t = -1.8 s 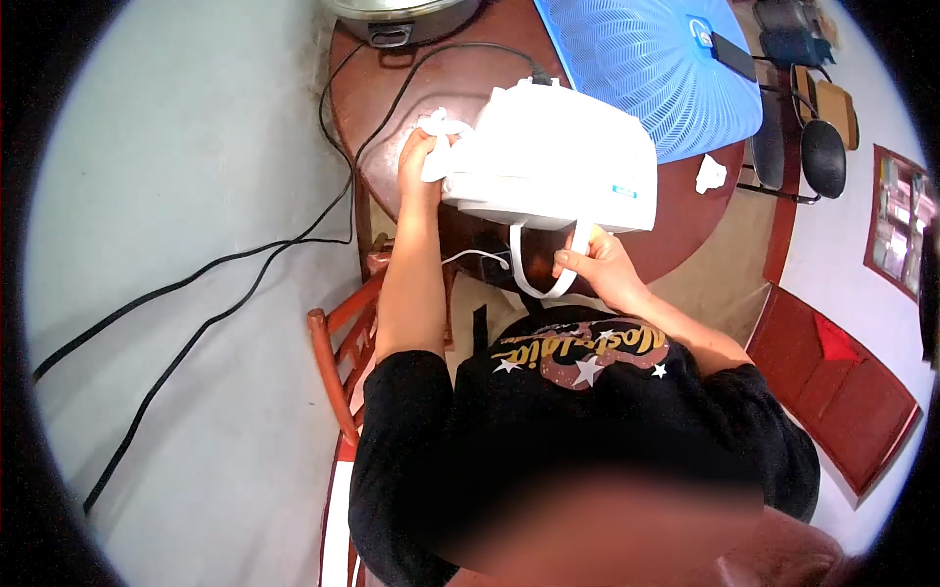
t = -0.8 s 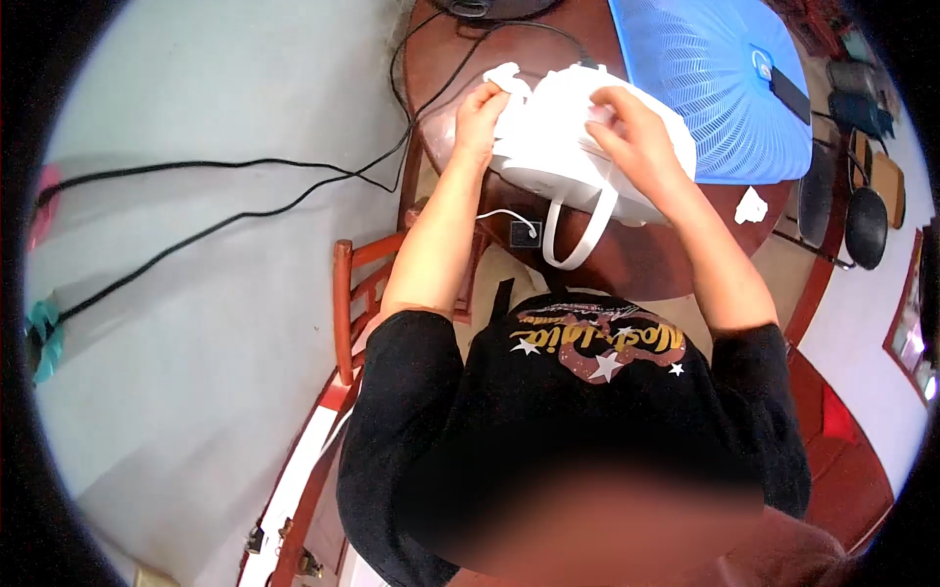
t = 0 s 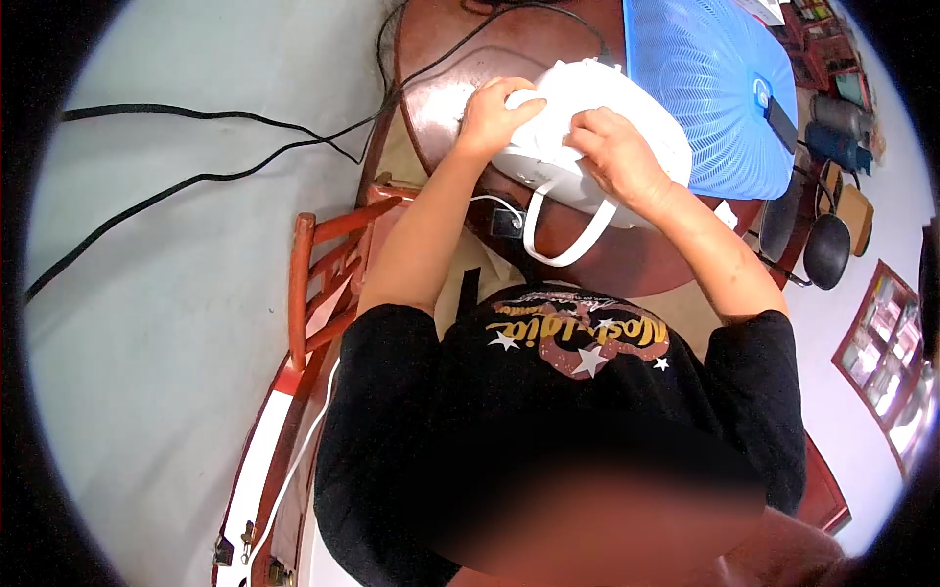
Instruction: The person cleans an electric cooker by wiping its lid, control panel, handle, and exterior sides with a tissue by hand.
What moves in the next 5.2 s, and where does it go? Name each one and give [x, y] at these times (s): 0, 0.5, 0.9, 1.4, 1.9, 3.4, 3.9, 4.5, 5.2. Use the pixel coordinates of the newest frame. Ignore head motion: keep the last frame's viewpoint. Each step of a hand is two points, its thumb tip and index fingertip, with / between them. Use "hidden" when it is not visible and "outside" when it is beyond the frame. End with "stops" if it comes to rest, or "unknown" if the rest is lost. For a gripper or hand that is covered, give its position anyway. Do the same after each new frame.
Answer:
white electric rice cooker: [590, 144] [587, 146] [594, 149] [628, 152] [635, 150] [598, 169] [562, 158] [582, 160] [555, 159]
crumpled white tissue: [529, 104] [524, 104] [663, 107] [695, 144] [656, 91] [488, 98] [453, 111] [480, 129] [462, 134]
left hand: [541, 104]/[531, 91] [535, 104]/[527, 90] [556, 143]/[549, 96] [567, 193]/[603, 131] [575, 199]/[613, 138] [621, 203]/[647, 159] [637, 182]/[643, 140] [637, 191]/[647, 155] [632, 203]/[639, 136]
right hand: [586, 156]/[571, 140] [558, 148]/[552, 142] [656, 111]/[653, 98] [687, 165]/[689, 153] [665, 99]/[664, 95] [481, 87]/[484, 88] [474, 125]/[462, 123] [488, 131]/[482, 130] [450, 132]/[450, 130]

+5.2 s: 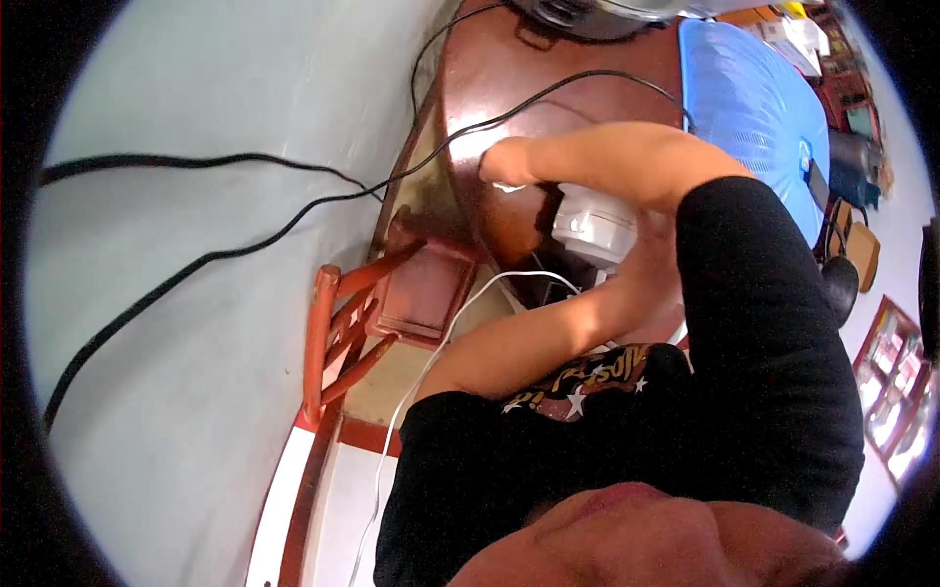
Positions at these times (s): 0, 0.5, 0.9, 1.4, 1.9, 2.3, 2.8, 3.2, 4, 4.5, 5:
white electric rice cooker: [624, 235] [693, 243] [699, 244] [705, 248] [702, 247] [701, 249] [697, 247] [696, 245] [693, 247] [693, 248] [709, 255]
crumpled white tissue: [507, 185] [762, 193] [718, 192] [732, 205] [726, 189] [719, 188] [719, 193] [720, 194] [716, 246] [724, 197] [724, 206]
left hand: [698, 287]/[711, 219] [669, 300]/[702, 248] [669, 300]/[706, 251] [673, 301]/[712, 253] [677, 299]/[711, 253] [675, 303]/[707, 256] [667, 303]/[705, 252] stops
right hand: [495, 182]/[494, 180] [773, 204]/[775, 197] [717, 206]/[719, 199] [729, 222]/[729, 205] [728, 197]/[723, 192] [715, 193]/[714, 188] [712, 200]/[714, 198] [713, 201]/[713, 201] [718, 259]/[715, 245] [723, 212]/[722, 206] [716, 226]/[719, 223]

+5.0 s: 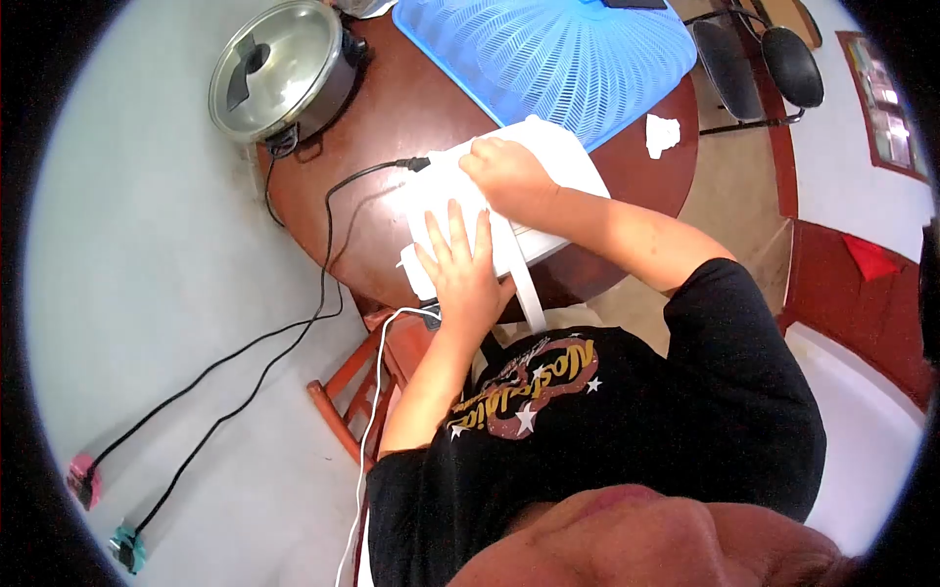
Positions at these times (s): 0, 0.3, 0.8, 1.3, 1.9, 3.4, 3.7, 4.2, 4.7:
white electric rice cooker: [505, 200] [505, 200] [515, 199] [512, 201] [510, 204] [502, 210] [501, 209] [521, 204] [533, 204]
crumpled white tissue: [470, 151] [538, 127] [572, 129] [520, 126] [538, 130] [549, 151] [515, 152] [591, 157] [571, 139]
right hand: [480, 173]/[480, 168] [545, 137]/[540, 132] [577, 134]/[575, 132] [536, 125]/[535, 124] [537, 153]/[540, 154] [554, 178]/[556, 175] [523, 163]/[526, 160] [588, 161]/[589, 157] [577, 156]/[577, 156]

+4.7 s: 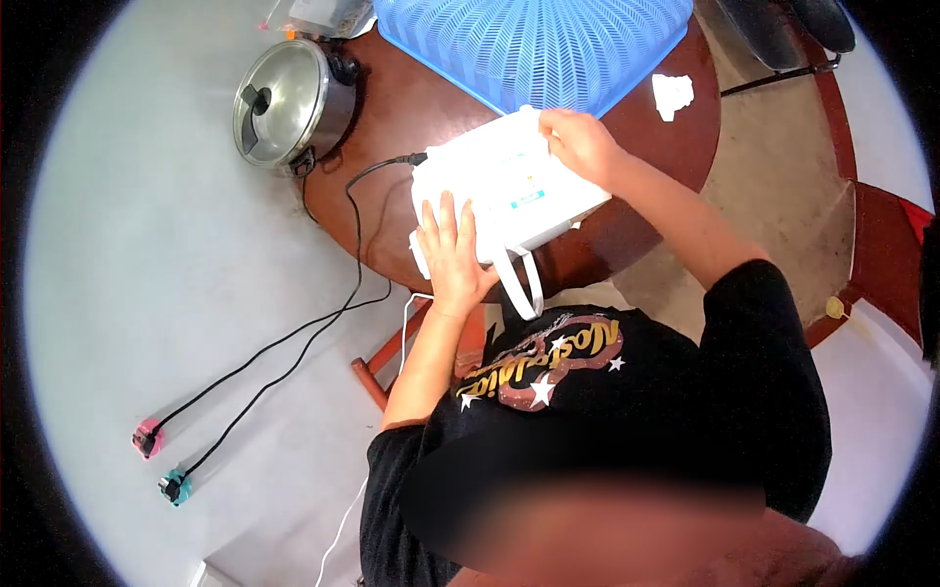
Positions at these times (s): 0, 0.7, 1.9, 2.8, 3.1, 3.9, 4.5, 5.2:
white electric rice cooker: [508, 188] [507, 184] [480, 197] [460, 213] [455, 215] [461, 213] [461, 213] [451, 219]
crumpled white tissue: [535, 119] [532, 113] [459, 144] [465, 152] [458, 172] [457, 150] [459, 158] [462, 146]
left hand: [505, 257]/[467, 199] [504, 253]/[465, 201] [496, 259]/[464, 207] [491, 256]/[462, 211] [484, 254]/[459, 214] [495, 255]/[464, 210] [491, 252]/[467, 211] [475, 248]/[460, 212]
right hand: [543, 135]/[546, 134] [542, 120]/[547, 117] [466, 135]/[475, 135] [466, 156]/[468, 151] [456, 173]/[453, 169] [459, 147]/[458, 141] [461, 173]/[458, 157] [459, 152]/[461, 141]

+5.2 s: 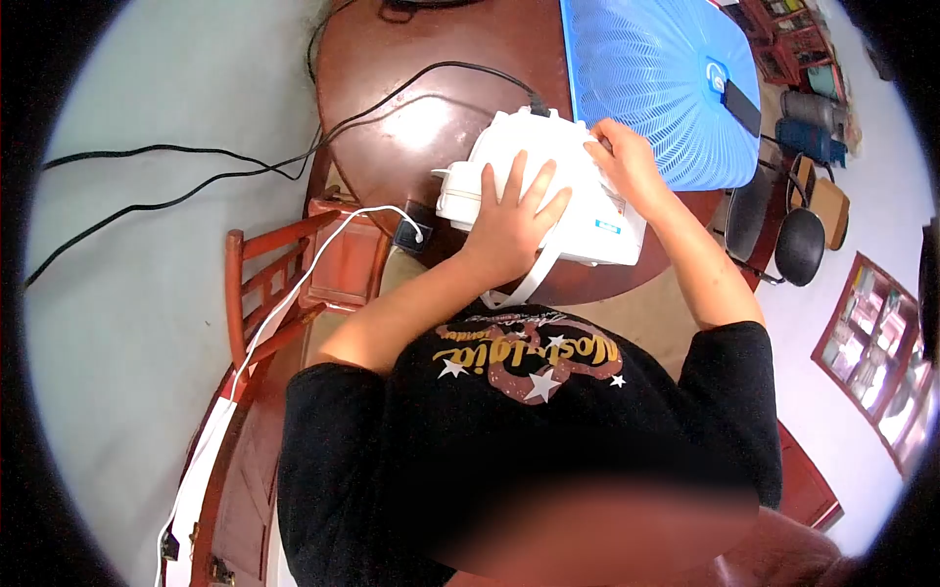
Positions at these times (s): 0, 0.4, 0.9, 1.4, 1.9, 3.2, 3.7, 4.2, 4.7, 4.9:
white electric rice cooker: [546, 188] [545, 187] [543, 184] [535, 188] [533, 191] [531, 193] [535, 198] [546, 193] [576, 194] [577, 196]
crumpled white tissue: [596, 142] [558, 114] [565, 114] [552, 125] [533, 128] [539, 135] [565, 135] [592, 205] [588, 217] [538, 148]
left hand: [542, 228]/[565, 192] [545, 226]/[561, 192] [546, 224]/[562, 193] [544, 225]/[560, 190] [543, 226]/[561, 189] [547, 229]/[567, 195] [547, 232]/[570, 200] [541, 235]/[569, 200] [570, 235]/[586, 199] [524, 158]/[533, 136]
right hand: [590, 144]/[598, 139] [559, 122]/[562, 119] [573, 114]/[575, 115] [557, 136]/[554, 128] [545, 133]/[543, 126] [540, 147]/[548, 146] [571, 144]/[571, 140] [595, 203]/[591, 200] [588, 217]/[583, 208] [578, 244]/[595, 214]

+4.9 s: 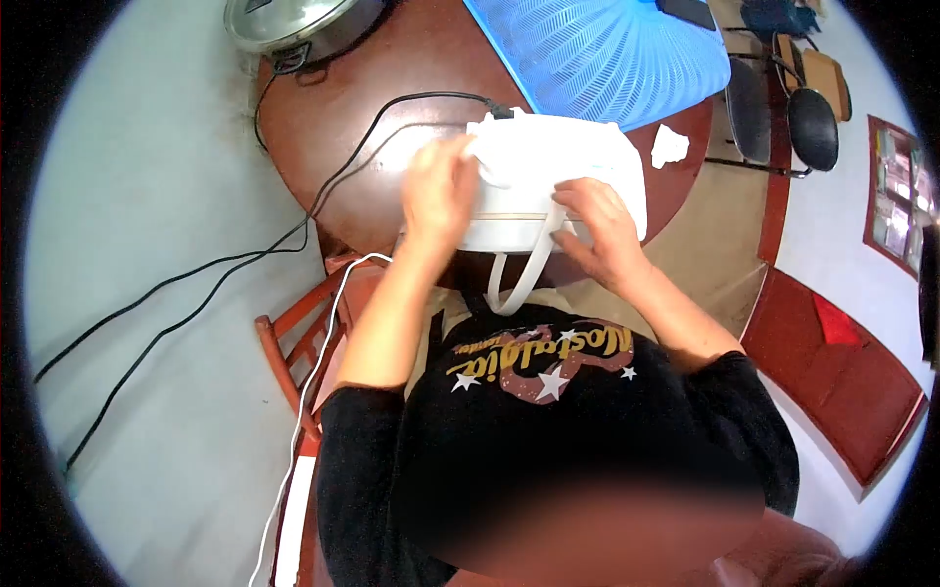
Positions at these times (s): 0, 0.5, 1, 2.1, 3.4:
white electric rice cooker: [540, 182] [562, 186] [586, 193] [529, 203] [529, 191]
crumpled white tissue: [482, 151] hidden hidden [459, 151] [472, 145]
left hand: [473, 166]/[471, 142] [538, 144]/[541, 135] [636, 154]/[633, 153] [457, 150]/[463, 137] [483, 167]/[482, 153]
right hand: [562, 230]/[566, 194] [575, 257]/[584, 194] [582, 254]/[592, 193] [584, 263]/[593, 211] [568, 260]/[585, 203]

